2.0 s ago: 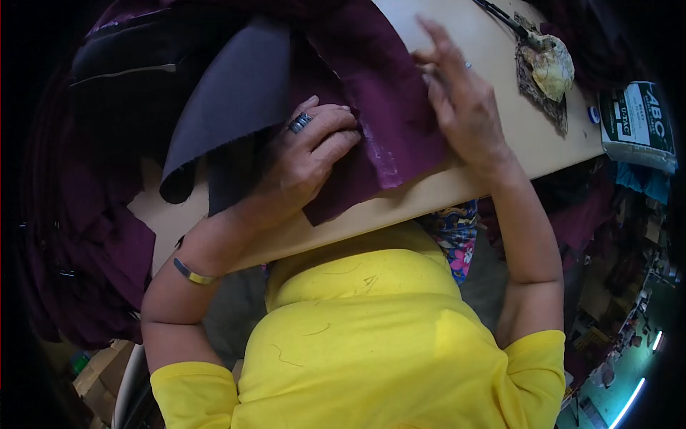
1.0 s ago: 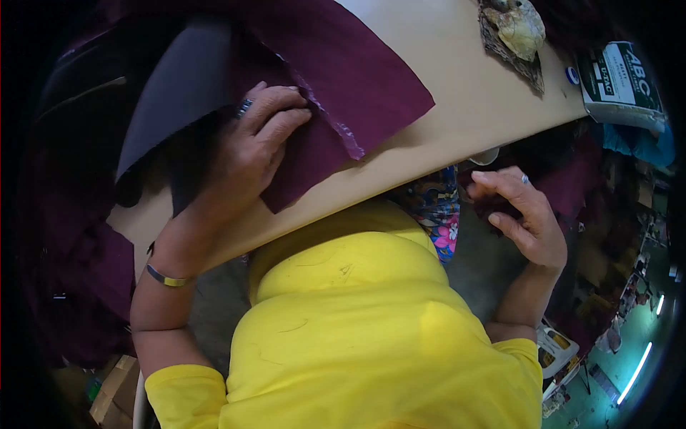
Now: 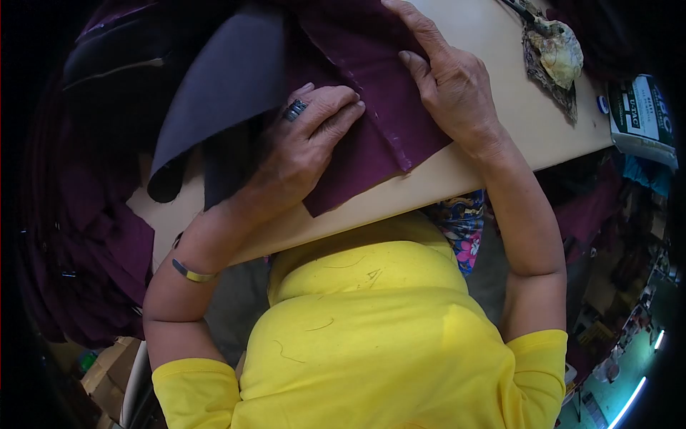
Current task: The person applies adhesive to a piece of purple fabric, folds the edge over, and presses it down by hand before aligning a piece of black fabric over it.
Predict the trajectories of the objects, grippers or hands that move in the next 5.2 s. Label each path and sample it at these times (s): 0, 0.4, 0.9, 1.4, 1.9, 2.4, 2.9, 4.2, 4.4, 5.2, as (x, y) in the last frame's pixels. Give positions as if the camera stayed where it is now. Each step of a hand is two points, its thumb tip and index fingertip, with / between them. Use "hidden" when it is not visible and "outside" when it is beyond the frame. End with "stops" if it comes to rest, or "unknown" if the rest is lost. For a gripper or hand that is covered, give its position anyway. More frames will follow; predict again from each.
purple fabric piece with attached black lining: (322, 70) (327, 72) (324, 69) (327, 63) (332, 60) (336, 60) (337, 60) (333, 46) (329, 43) (318, 39)
left hand: (329, 131)/(361, 106) (347, 159)/(386, 146) (361, 176)/(402, 167) (303, 112)/(350, 77) (301, 92)/(345, 61) (308, 95)/(363, 68) (310, 102)/(360, 81) (289, 63)/(327, 34) (298, 57)/(325, 33) (293, 50)/(311, 29)
right hand: (412, 56)/outside (411, 55)/(391, 3) (410, 56)/(388, 2) (410, 27)/outside (411, 32)/outside (398, 40)/outside (399, 151)/(402, 34) (393, 2)/outside (390, 0)/outside outside

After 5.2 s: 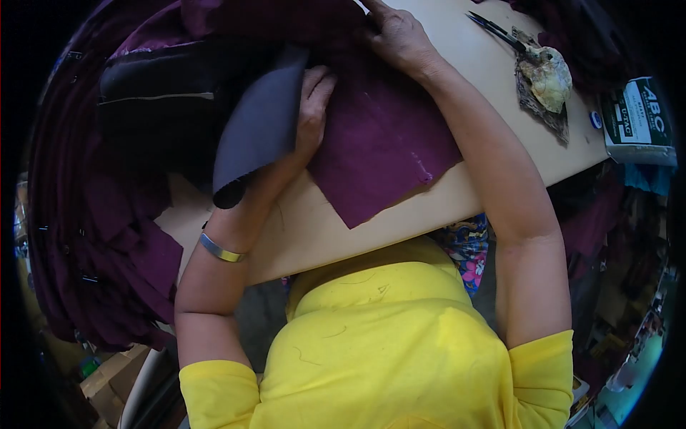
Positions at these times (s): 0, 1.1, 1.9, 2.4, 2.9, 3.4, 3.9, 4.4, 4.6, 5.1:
purple fabric piece with attached black lining: (338, 84) (312, 84) (311, 83) (309, 75) (310, 77) (318, 69) (321, 81) (319, 97) (323, 94) (343, 93)
left hand: (318, 95)/(332, 76) (298, 41)/(306, 31) (314, 18)/(286, 5) (332, 10)/(324, 10) (333, 13)/(326, 12) (332, 13)/(319, 8) (325, 62)/(326, 43) (332, 77)/(325, 55) (333, 90)/(327, 64) (353, 118)/(355, 71)
right hand: (372, 32)/outside (357, 92)/(326, 67) (358, 98)/(326, 79) (355, 94)/(327, 74) (343, 81)/(319, 41) (386, 140)/(352, 96) (409, 160)/(373, 135) (386, 194)/(352, 175) (391, 206)/(366, 181) (512, 210)/(526, 190)

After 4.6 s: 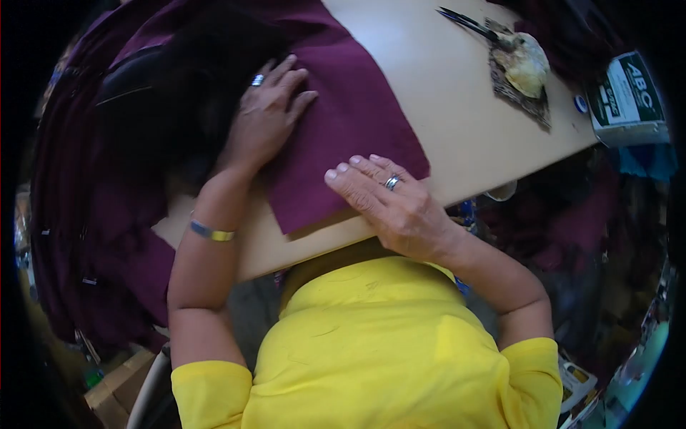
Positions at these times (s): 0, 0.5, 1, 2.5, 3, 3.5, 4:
purple fabric piece with attached black lining: (295, 99) (316, 97) (312, 95) (291, 115) (291, 119) (298, 122) (296, 122)
left hand: (307, 94)/(301, 71) (327, 119)/(327, 75) (318, 104)/(306, 65) (290, 90)/(269, 44) (287, 89)/(273, 45) (290, 90)/(280, 46) (288, 91)/(279, 47)
right hand: (364, 200)/(335, 176) (502, 203)/(514, 181) (487, 202)/(503, 171) (342, 84)/(310, 83) (366, 157)/(337, 146) (381, 164)/(349, 146) (397, 212)/(376, 192)

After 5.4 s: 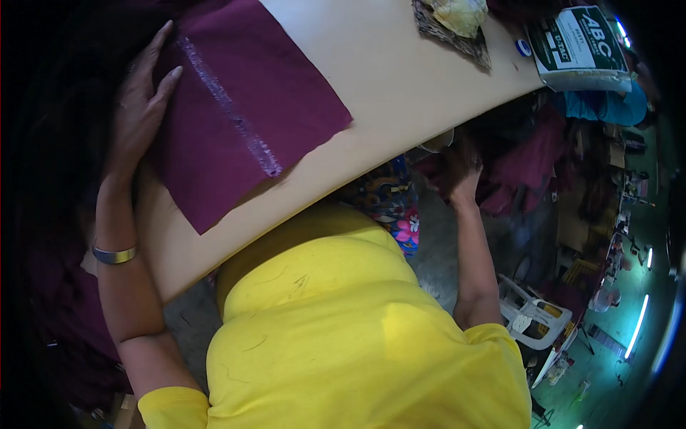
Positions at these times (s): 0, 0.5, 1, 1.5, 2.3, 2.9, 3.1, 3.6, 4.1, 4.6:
purple fabric piece with attached black lining: (198, 91) (184, 96) (182, 97) (180, 100) (172, 109) (160, 78) (159, 75) (162, 53) (142, 62) (131, 58)
left hand: (175, 67)/(170, 23) (181, 78)/(148, 23) (168, 80)/(153, 27) unknown
right hand: (453, 163)/(448, 149) (210, 38)/(162, 47) (208, 39)/(173, 48) (217, 69)/(194, 74) (293, 182)/(261, 169) (236, 65)/(212, 78) (202, 20)/(159, 25) (246, 52)/(207, 58) (455, 10)/outside outside

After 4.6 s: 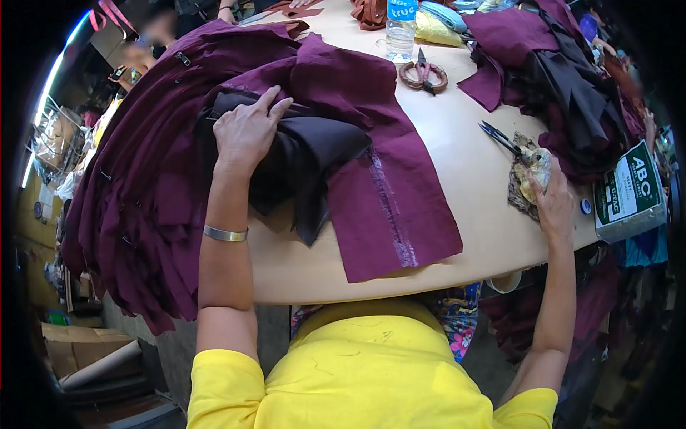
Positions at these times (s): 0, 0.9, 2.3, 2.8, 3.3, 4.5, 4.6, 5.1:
purple fabric piece with attached black lining: (343, 145) (345, 191) (357, 171) (357, 217) (356, 183) (333, 158) (332, 161) (345, 165)
left hand: (286, 103)/(270, 91) (306, 126)/(298, 130) (299, 147)/(330, 126) (335, 248)/(350, 232) (347, 210)/(366, 203) (357, 208)/(361, 187) stops
right hand: (533, 175)/(548, 161) (534, 183)/(559, 171) (533, 163)/(544, 125) (422, 212)/(421, 155) (429, 153)/(425, 109) (395, 140)/(393, 95) (398, 137)/(396, 90) (408, 170)/(410, 120)

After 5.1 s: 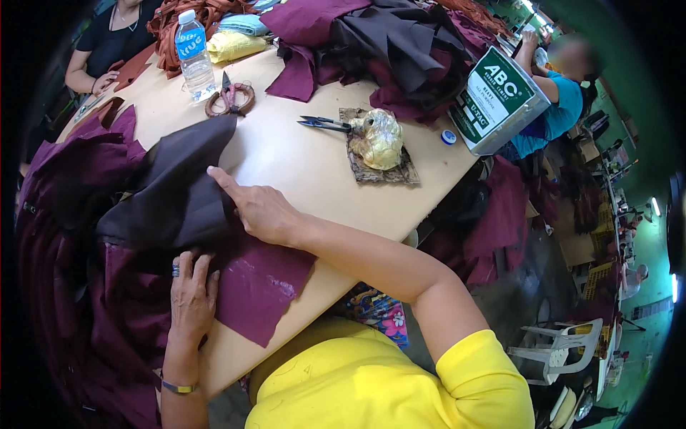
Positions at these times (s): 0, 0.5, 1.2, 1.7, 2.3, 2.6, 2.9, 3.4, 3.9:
purple fabric piece with attached black lining: (182, 245) (182, 262) (192, 257) (188, 246) (192, 245) (194, 245) (189, 252) (197, 252) (201, 255)
left hand: (213, 274)/(207, 255) (228, 280)/(234, 261) (256, 284)/(258, 269) (256, 280)/(253, 269) (256, 285)/(261, 279) (255, 272)/(263, 261) (259, 275)/(262, 266) (258, 267)/(261, 258) (279, 267)/(284, 265)
right hand: (240, 212)/(218, 164) (251, 218)/(226, 187) (262, 227)/(232, 202) (263, 229)/(235, 201) (267, 217)/(234, 190) (265, 214)/(235, 190) (269, 215)/(244, 189) (279, 215)/(250, 196) (283, 217)/(253, 198)

